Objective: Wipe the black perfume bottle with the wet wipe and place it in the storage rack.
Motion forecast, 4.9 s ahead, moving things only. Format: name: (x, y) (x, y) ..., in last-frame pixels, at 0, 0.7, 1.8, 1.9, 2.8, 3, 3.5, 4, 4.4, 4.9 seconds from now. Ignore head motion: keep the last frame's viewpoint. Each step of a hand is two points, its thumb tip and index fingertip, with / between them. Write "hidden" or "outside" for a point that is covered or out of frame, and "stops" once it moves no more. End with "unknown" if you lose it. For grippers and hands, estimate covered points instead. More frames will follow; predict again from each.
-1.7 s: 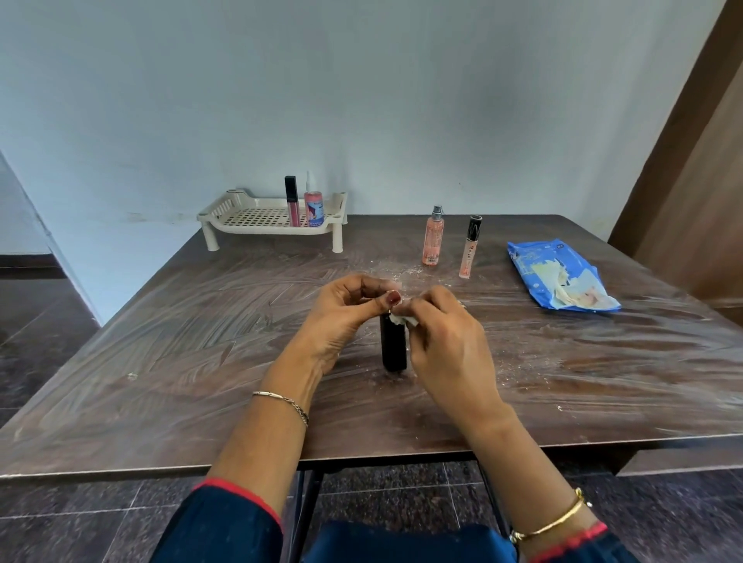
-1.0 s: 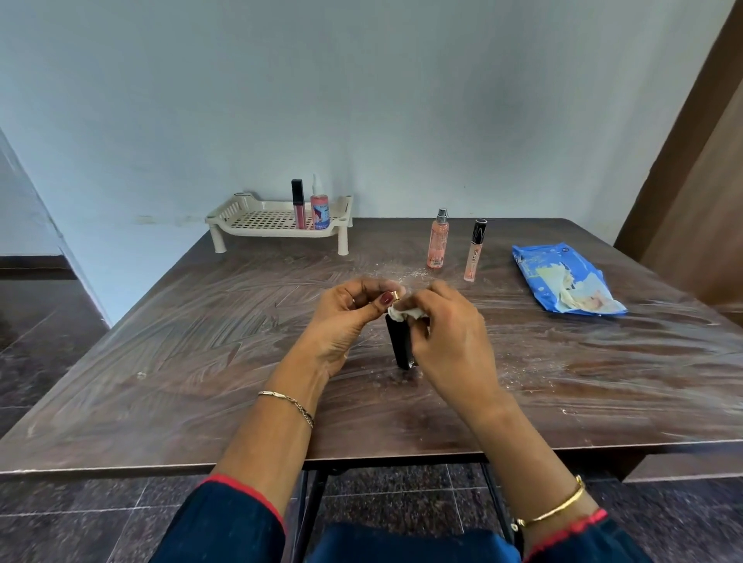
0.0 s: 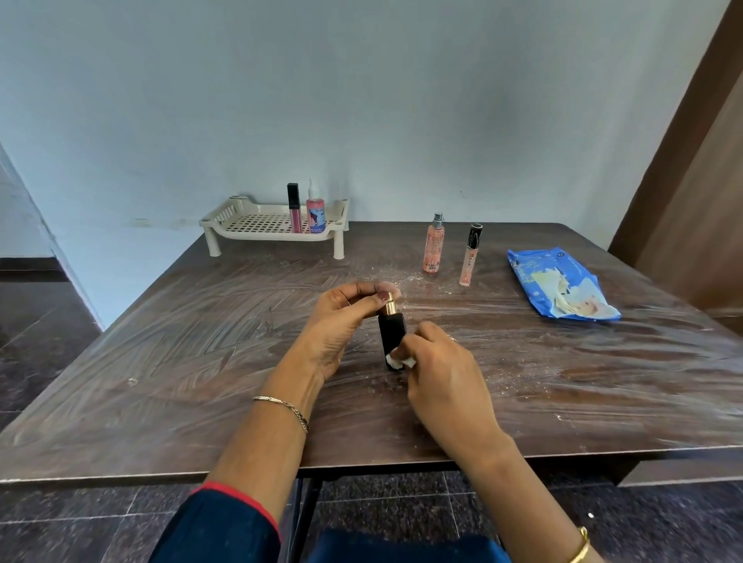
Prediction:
black perfume bottle with gold nozzle: (391, 331) (384, 334) (379, 342) (378, 344) (387, 333) (385, 336) (385, 331) (388, 331) (392, 330) (402, 325)
small white wet wipe: (398, 362) (398, 354) (382, 331) (380, 333) (394, 307) (385, 319) (407, 331) (389, 358) (415, 322) (416, 311)
left hand: (392, 302)/(396, 291) (386, 303)/(391, 289) (392, 300)/(391, 288) (391, 299)/(389, 288) (378, 297)/(384, 284) (376, 296)/(384, 284) (376, 297)/(384, 284) (391, 300)/(397, 289) (404, 339)/(407, 312) (409, 334)/(417, 304)
right hand: (411, 367)/(400, 362) (406, 361)/(393, 355) (388, 333)/(383, 328) (388, 340)/(381, 334) (398, 310)/(393, 299) (394, 333)/(379, 317) (423, 336)/(406, 328) (402, 365)/(385, 357) (429, 334)/(417, 325) (422, 316)/(413, 306)

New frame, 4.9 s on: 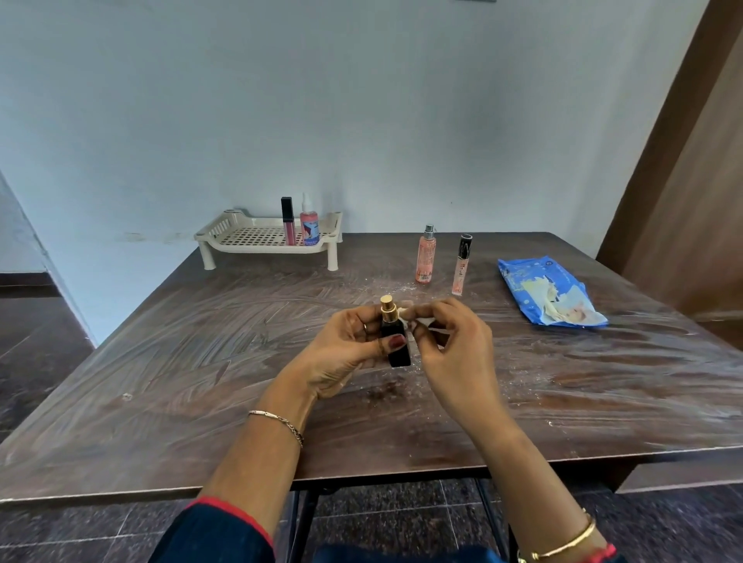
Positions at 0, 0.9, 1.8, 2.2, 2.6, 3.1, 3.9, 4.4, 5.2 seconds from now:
black perfume bottle with gold nozzle: (395, 334) (388, 316) (390, 310) (395, 319) (388, 316) (367, 302) (339, 290) (331, 307) (327, 300)
small white wet wipe: (407, 320) (403, 318) (410, 299) (419, 288) (413, 290) (376, 324) (360, 316) (379, 285) (324, 333)
left hand: (401, 343)/(409, 314) (393, 319)/(394, 298) (399, 319)/(387, 296) (390, 317)/(406, 311) (383, 316)/(402, 311) (364, 302)/(377, 297) (339, 291)/(337, 278) (319, 280)/(355, 283) (323, 282)/(358, 283)
right hand: (414, 326)/(404, 316) (416, 333)/(405, 313) (419, 316)/(409, 300) (416, 288)/(413, 278) (405, 295)/(401, 276) (390, 334)/(378, 322) (364, 318)/(372, 311) (383, 291)/(386, 273) (339, 337)/(321, 325)

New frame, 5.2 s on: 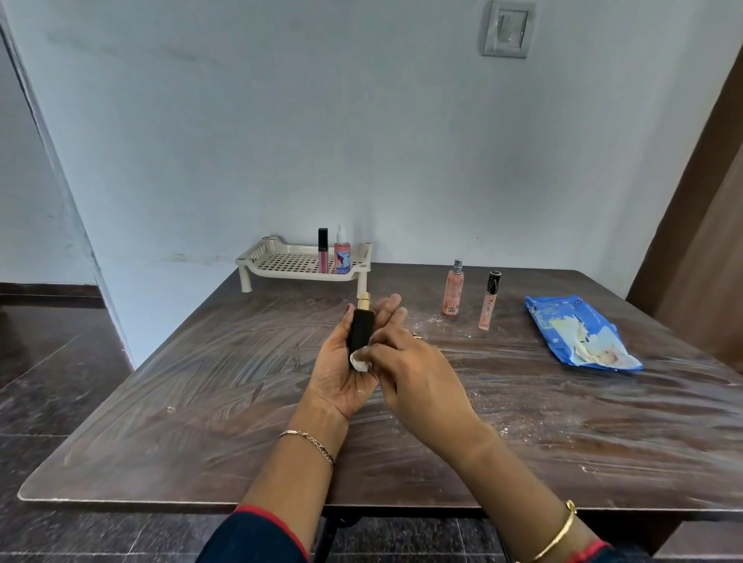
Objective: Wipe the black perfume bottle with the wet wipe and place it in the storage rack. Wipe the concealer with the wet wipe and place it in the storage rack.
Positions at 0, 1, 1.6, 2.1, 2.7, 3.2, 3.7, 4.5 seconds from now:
black perfume bottle with gold nozzle: (361, 330) (350, 337) (304, 252) stops
small white wet wipe: (359, 361) (367, 351) (343, 295) (344, 294) (355, 291) (408, 299) (476, 314) (508, 302)
left hand: (358, 312)/(390, 314) (357, 309)/(364, 308) (310, 226)/(302, 224) (311, 234)/(301, 231) (322, 232)/(289, 225) (407, 222)/(400, 222) (506, 273)/(489, 262) (500, 263)/(481, 267)
right hand: (372, 366)/(356, 353) (379, 352)/(367, 346) (352, 294)/(344, 291) (349, 295)/(343, 289) (361, 292)/(355, 286) (417, 300)/(409, 296) (485, 318)/(477, 312) (513, 304)/(514, 296)

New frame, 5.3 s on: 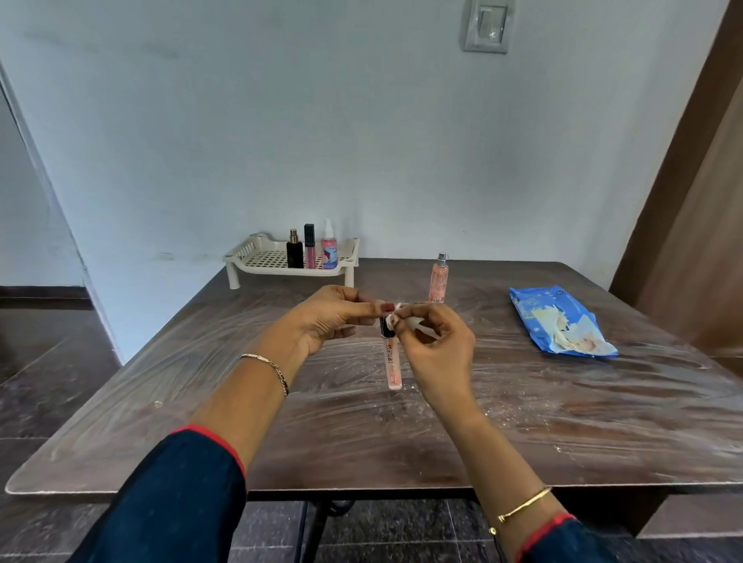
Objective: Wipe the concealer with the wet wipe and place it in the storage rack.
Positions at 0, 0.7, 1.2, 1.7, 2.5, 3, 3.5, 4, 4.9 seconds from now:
small white wet wipe: (397, 318) (385, 351) (384, 391) (390, 335) (415, 361) (402, 338) (401, 386) (405, 378) (398, 379)
left hand: (392, 311)/(386, 311) (390, 310)/(379, 314) (389, 312)/(381, 314) (402, 313)/(390, 317) (394, 321)/(388, 319) (396, 319)/(386, 323) (394, 315)/(389, 319) (400, 319)/(407, 314) (393, 331)/(397, 321)
right hand: (392, 324)/(398, 314) (380, 350)/(383, 351) (387, 385)/(392, 390) (385, 332)/(399, 327) (415, 365)/(422, 357) (391, 344)/(400, 334) (383, 391)/(401, 377) (390, 381)/(405, 367) (383, 394)/(398, 385)

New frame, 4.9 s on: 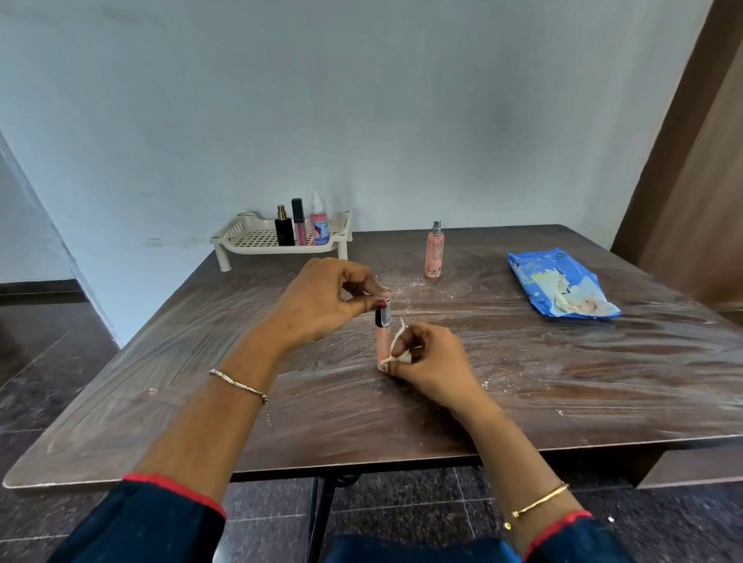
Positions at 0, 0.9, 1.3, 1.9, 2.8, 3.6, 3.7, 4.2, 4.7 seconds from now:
small white wet wipe: (396, 352) (395, 349) (391, 360) (384, 299) (370, 345) (360, 376) (363, 371) (384, 349) (394, 341)
peach concealer tube with black cap: (383, 334) (384, 334) (380, 337) (374, 345) (366, 335) (360, 328) (359, 325) (367, 294) (370, 287)
left hand: (387, 303)/(391, 292) (381, 305)/(387, 297) (390, 307)/(379, 299) (372, 309)/(375, 300) (366, 305)/(360, 295) (351, 301)/(353, 285) (349, 309)/(343, 281) (385, 318)/(384, 311) (406, 306)/(391, 300)
right hand: (382, 368)/(396, 358) (376, 365)/(392, 344) (380, 368)/(394, 351) (386, 296)/(388, 297) (361, 353)/(379, 343) (367, 378)/(373, 374) (364, 377)/(374, 369) (371, 348)/(390, 339) (385, 341)/(401, 333)

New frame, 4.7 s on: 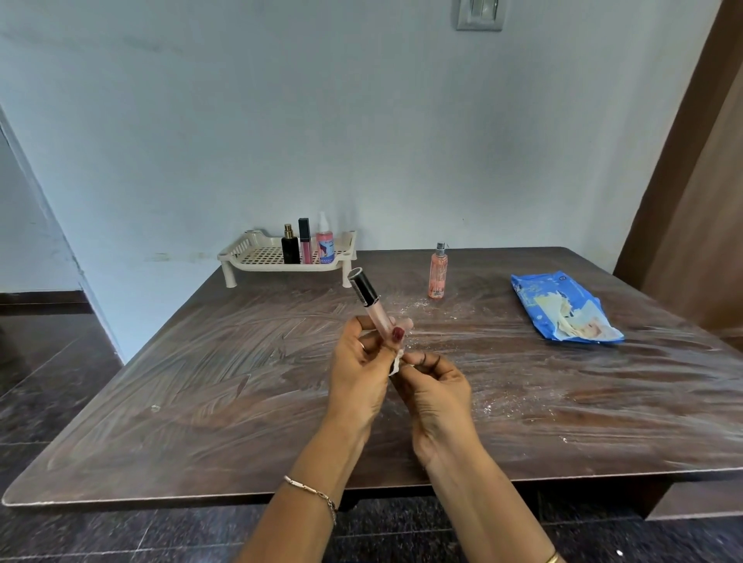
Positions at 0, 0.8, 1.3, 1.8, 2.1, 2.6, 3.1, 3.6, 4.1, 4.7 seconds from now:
small white wet wipe: (397, 363) (413, 306) (432, 318) (449, 328) (423, 321) (446, 296) (427, 306) (400, 368) (418, 315) (395, 371)
peach concealer tube with black cap: (375, 309) (396, 329) (408, 326) (419, 331) (438, 315) (418, 320) (412, 328) (405, 329) (406, 326) (388, 320)
left hand: (410, 329)/(395, 322) (400, 339)/(397, 328) (399, 346)/(394, 320) (401, 359)/(397, 327) (414, 341)/(418, 324) (399, 343)/(415, 336) (390, 336)/(431, 348) (393, 346)/(435, 354) (399, 339)/(422, 353) (391, 331)/(397, 322)
right hand: (388, 363)/(405, 355) (417, 312)/(414, 297) (446, 328)/(434, 302) (461, 332)/(452, 306) (429, 346)/(419, 323) (451, 308)/(442, 287) (435, 313)/(428, 290) (409, 385)/(394, 355) (420, 322)/(415, 302) (397, 374)/(386, 352)

